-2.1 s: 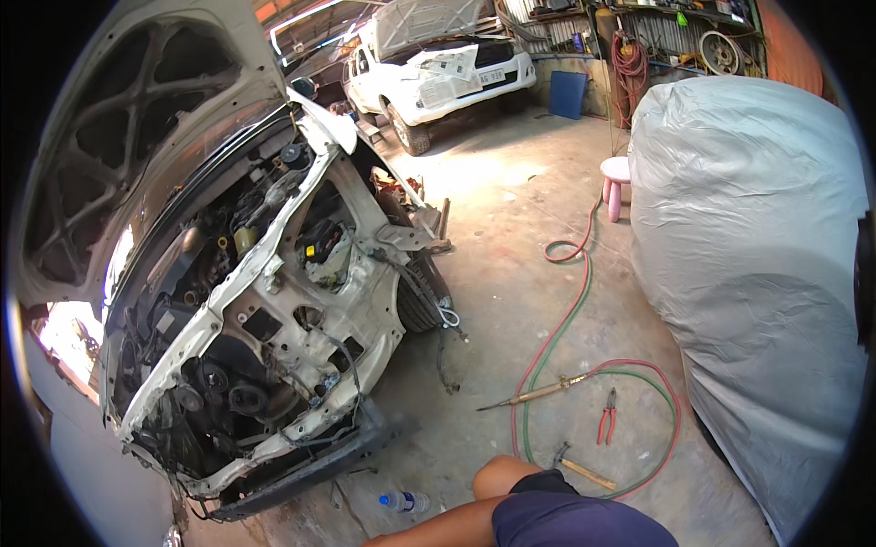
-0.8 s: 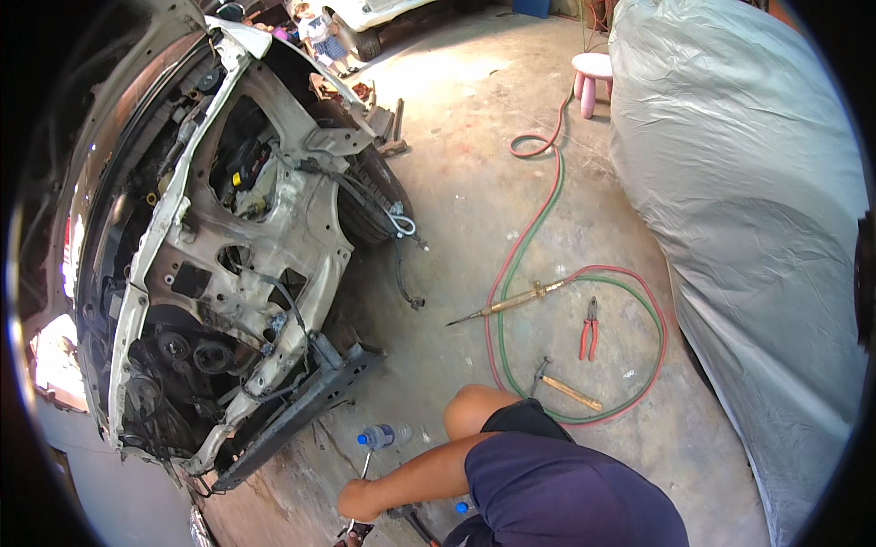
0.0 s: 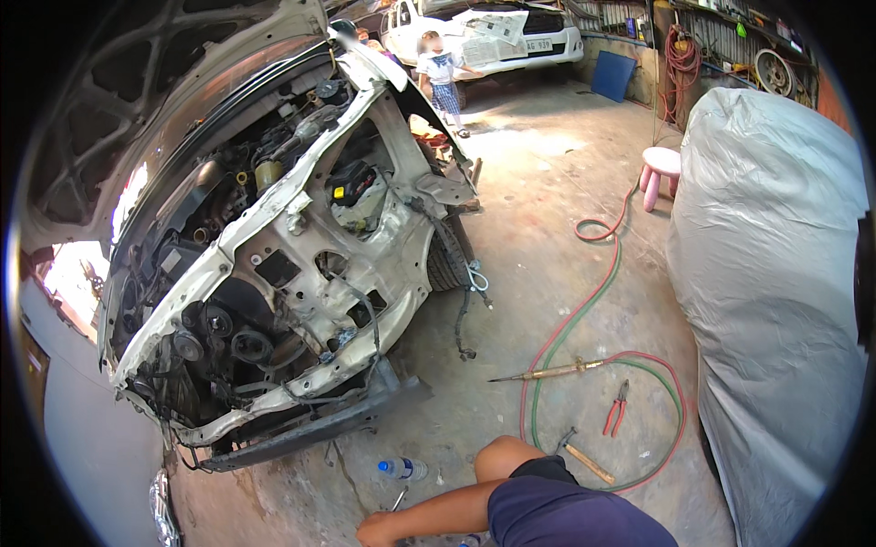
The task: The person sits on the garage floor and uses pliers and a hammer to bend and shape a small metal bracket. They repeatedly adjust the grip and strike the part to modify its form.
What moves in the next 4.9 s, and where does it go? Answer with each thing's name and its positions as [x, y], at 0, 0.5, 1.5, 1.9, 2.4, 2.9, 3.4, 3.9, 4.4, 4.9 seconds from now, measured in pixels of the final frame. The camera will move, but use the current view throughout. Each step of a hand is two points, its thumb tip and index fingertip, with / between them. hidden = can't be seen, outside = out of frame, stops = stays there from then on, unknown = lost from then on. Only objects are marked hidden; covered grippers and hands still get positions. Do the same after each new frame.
small metal hinge bracket: hidden hidden outside [385, 546] outside [407, 538] outside outside outside outside
long silver wrench: [397, 503] [408, 515] [405, 524] [408, 519] [431, 525] [438, 520] [417, 506] [391, 536] outside outside
left hand: outside outside outside outside outside [405, 544]/[403, 546] outside outside outside outside
right hand: outside/[382, 546] [402, 540]/[402, 539] [397, 539]/[405, 535] [397, 537]/[405, 532] [409, 545]/[419, 540] [413, 540]/[426, 533] [405, 532]/[419, 521] outside outside outside

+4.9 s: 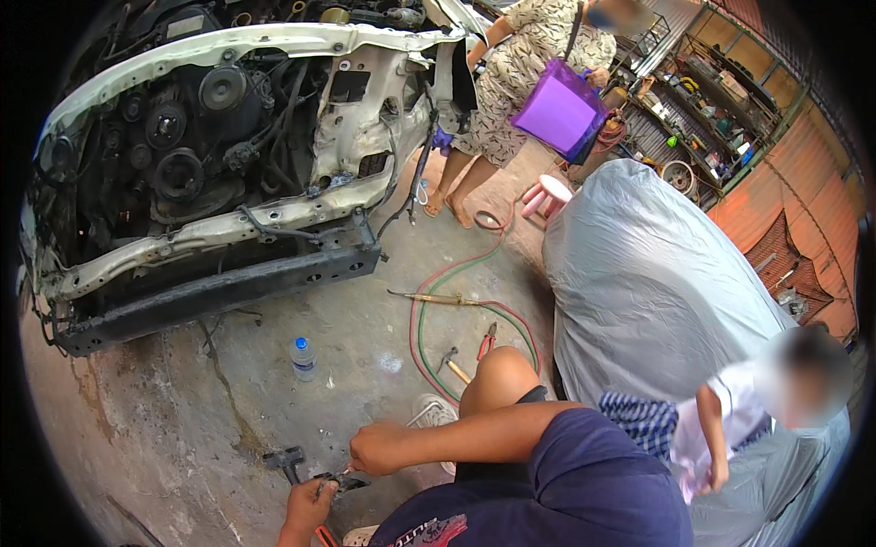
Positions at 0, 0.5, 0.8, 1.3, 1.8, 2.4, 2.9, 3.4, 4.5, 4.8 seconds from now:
small metal hinge bracket: [345, 483] [346, 487] [350, 486] [334, 483] [331, 485] [269, 496] [227, 474] [238, 447] [247, 383] [256, 381]
long silver wrench: [390, 440] [392, 441] [377, 438] [319, 440] [318, 442] [317, 413] [319, 422] [320, 430] stops
left hand: [335, 486]/[330, 494] [343, 488]/[335, 496] [343, 488]/[335, 501] [329, 487]/[322, 490] [332, 494]/[322, 494] [277, 518]/[269, 519] [222, 483]/[219, 473] [231, 461]/[228, 448] [217, 398]/[221, 391] [221, 395]/[226, 387]
right hand: [354, 468]/[369, 462] [359, 473]/[370, 461] [354, 465]/[368, 455] [326, 436]/[331, 439] [332, 442]/[337, 438] [303, 411]/[291, 413] [337, 418]/[328, 416] [332, 439]/[334, 437] [329, 441]/[331, 443] [328, 444]/[332, 447]

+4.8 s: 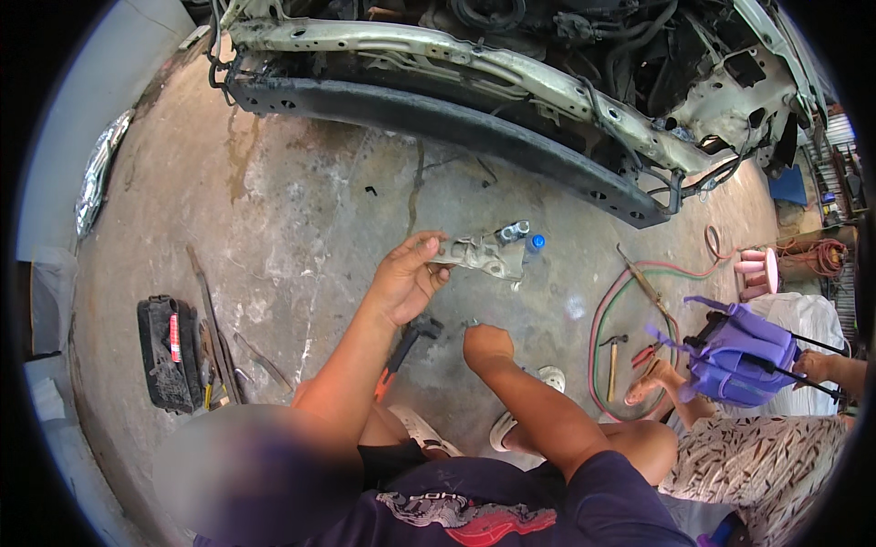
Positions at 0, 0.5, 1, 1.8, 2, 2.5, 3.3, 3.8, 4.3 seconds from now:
small metal hinge bracket: [483, 254] [462, 247] [452, 224] [355, 301] [381, 340] [502, 318] [489, 341] [479, 354] [484, 357]
rusty locking pliers: [207, 345] [207, 345] [207, 345] [207, 345] [207, 345] [208, 344] [237, 366] [328, 383] [324, 383]
left hand: [432, 243]/[441, 236] [408, 234]/[423, 228] [393, 217]/[411, 207] [319, 279]/[335, 274] [370, 314]/[371, 305] [224, 358]/[219, 362] [250, 392]/[248, 394] [342, 411]/[315, 387] [326, 422]/[321, 396]
right hand: [475, 341]/[474, 343] [473, 344]/[474, 346] [489, 337]/[493, 335] [473, 309]/[468, 296] [413, 318]/[401, 296] [498, 318]/[497, 316] [486, 338]/[483, 339] [481, 360]/[476, 357] [492, 366]/[488, 354]

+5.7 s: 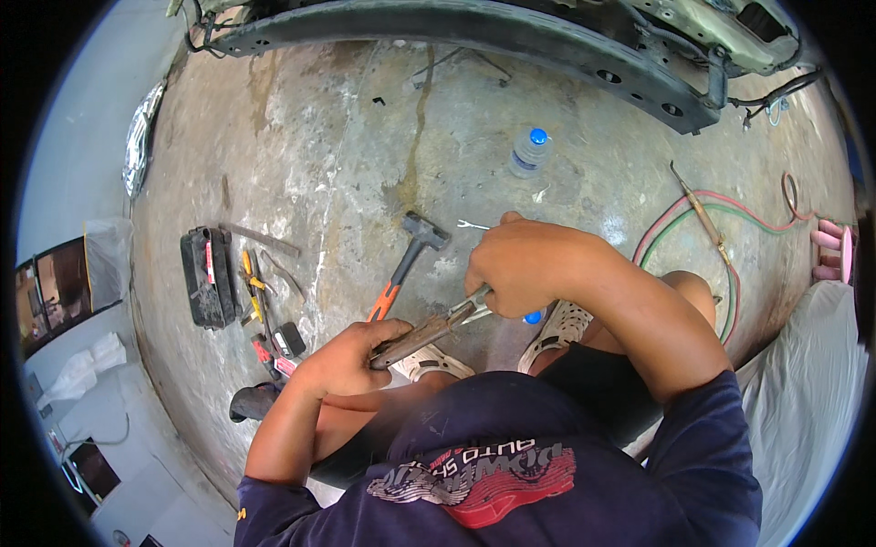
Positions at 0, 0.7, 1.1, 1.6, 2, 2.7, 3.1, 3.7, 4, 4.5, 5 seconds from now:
small metal hinge bracket: [475, 302] [479, 275] [491, 274] [489, 280] [482, 276] [395, 161] [367, 147] [446, 168] stops
rusty locking pliers: [418, 338] [429, 336] [432, 346] [414, 371] [397, 373] [264, 448] [212, 449] [222, 386] [245, 355] [266, 345] [278, 333]
left hand: [385, 375]/[411, 332] [415, 390]/[437, 357] [435, 390]/[458, 345] [475, 340]/[480, 318] [469, 316]/[470, 310] [365, 279]/[426, 255] [291, 300]/[369, 267] [262, 282]/[310, 256] [245, 279]/[277, 270] [275, 268]/[290, 271] [276, 268]/[278, 265]
right hand: [508, 296]/[493, 298] [472, 259]/[460, 264] [488, 262]/[477, 266] [472, 278]/[468, 277] [465, 279]/[459, 270] [446, 253]/[436, 229] [424, 335]/[412, 323] [427, 311]/[433, 270] [412, 305]/[413, 309] [419, 273]/[429, 294] [422, 268]/[432, 313]

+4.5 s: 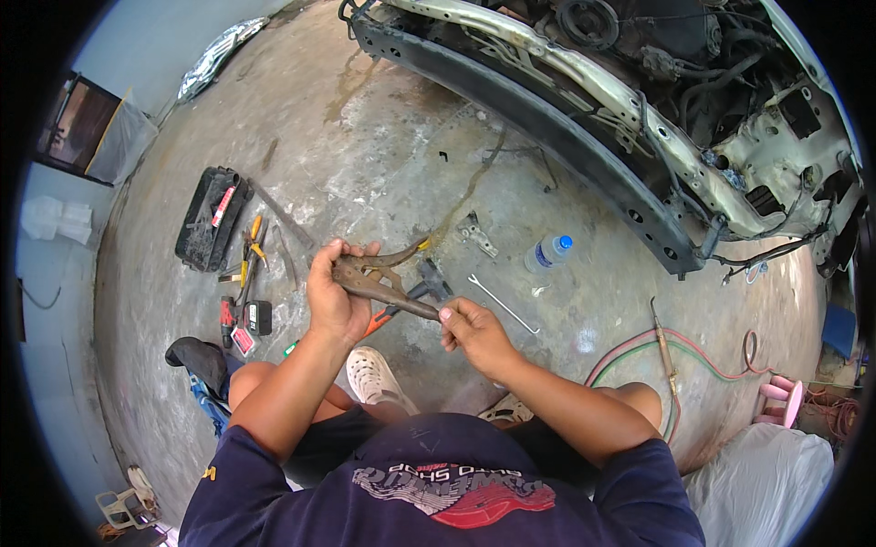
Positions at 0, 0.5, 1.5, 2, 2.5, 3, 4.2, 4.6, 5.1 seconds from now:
small metal hinge bracket: [475, 234] [475, 234] [475, 234] [477, 235] [408, 252] [381, 289] [339, 222] [342, 214] [336, 247]
rusty locking pliers: [379, 280] [376, 279] [564, 367] [538, 394] [490, 354] [431, 329] [416, 337] [405, 331] [393, 341]
left hand: [333, 240]/[343, 249] [335, 240]/[336, 239] [519, 283]/[509, 267] [461, 223]/[462, 221] [368, 225]/[378, 228] [350, 311]/[367, 289] [358, 252]/[370, 253] [362, 260]/[367, 258] [353, 278]/[359, 269]
right hand: [445, 304]/[442, 326] [451, 300]/[441, 340] [537, 421]/[548, 375] [512, 446]/[516, 403] [480, 426]/[473, 371] [432, 413]/[428, 334] [420, 407]/[412, 329] [414, 412]/[406, 344] [404, 419]/[391, 340]

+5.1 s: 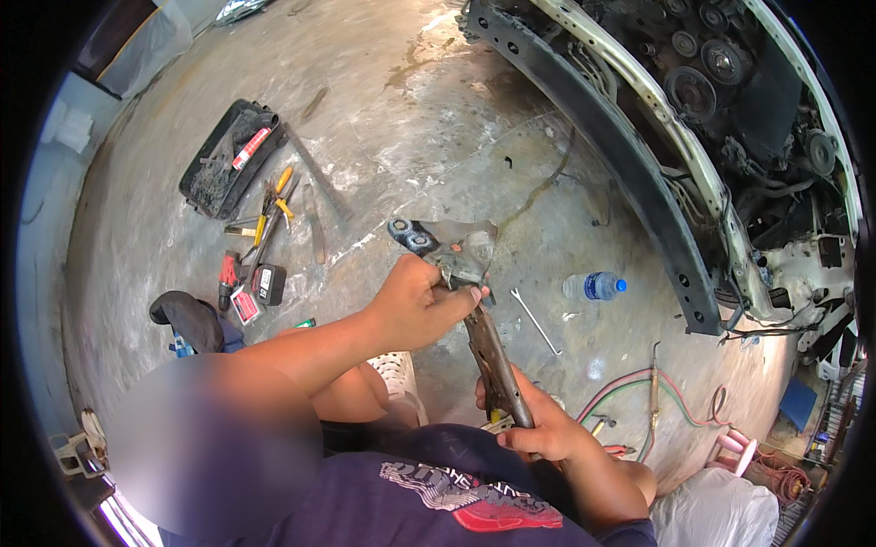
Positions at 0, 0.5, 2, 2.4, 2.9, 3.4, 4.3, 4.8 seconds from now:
small metal hinge bracket: [454, 250] [449, 258] [447, 199] [440, 181] [420, 198] [422, 175] [477, 191] [493, 270]
rusty locking pliers: [493, 362] [475, 362] [467, 343] [457, 346] [458, 334] [481, 343] [517, 348] [589, 348]
left hand: [473, 292]/[479, 283] [471, 291]/[473, 287] [472, 239]/[487, 245] [456, 221]/[474, 232] [409, 179]/[439, 200] [435, 196]/[462, 216] [492, 243]/[503, 221] [467, 290]/[465, 297]
right hand: [502, 443]/[484, 359] [480, 435]/[463, 370] [469, 428]/[455, 348] [461, 426]/[450, 346] [451, 408]/[458, 328] [488, 420]/[467, 350] [519, 425]/[518, 330] [583, 421]/[581, 344]

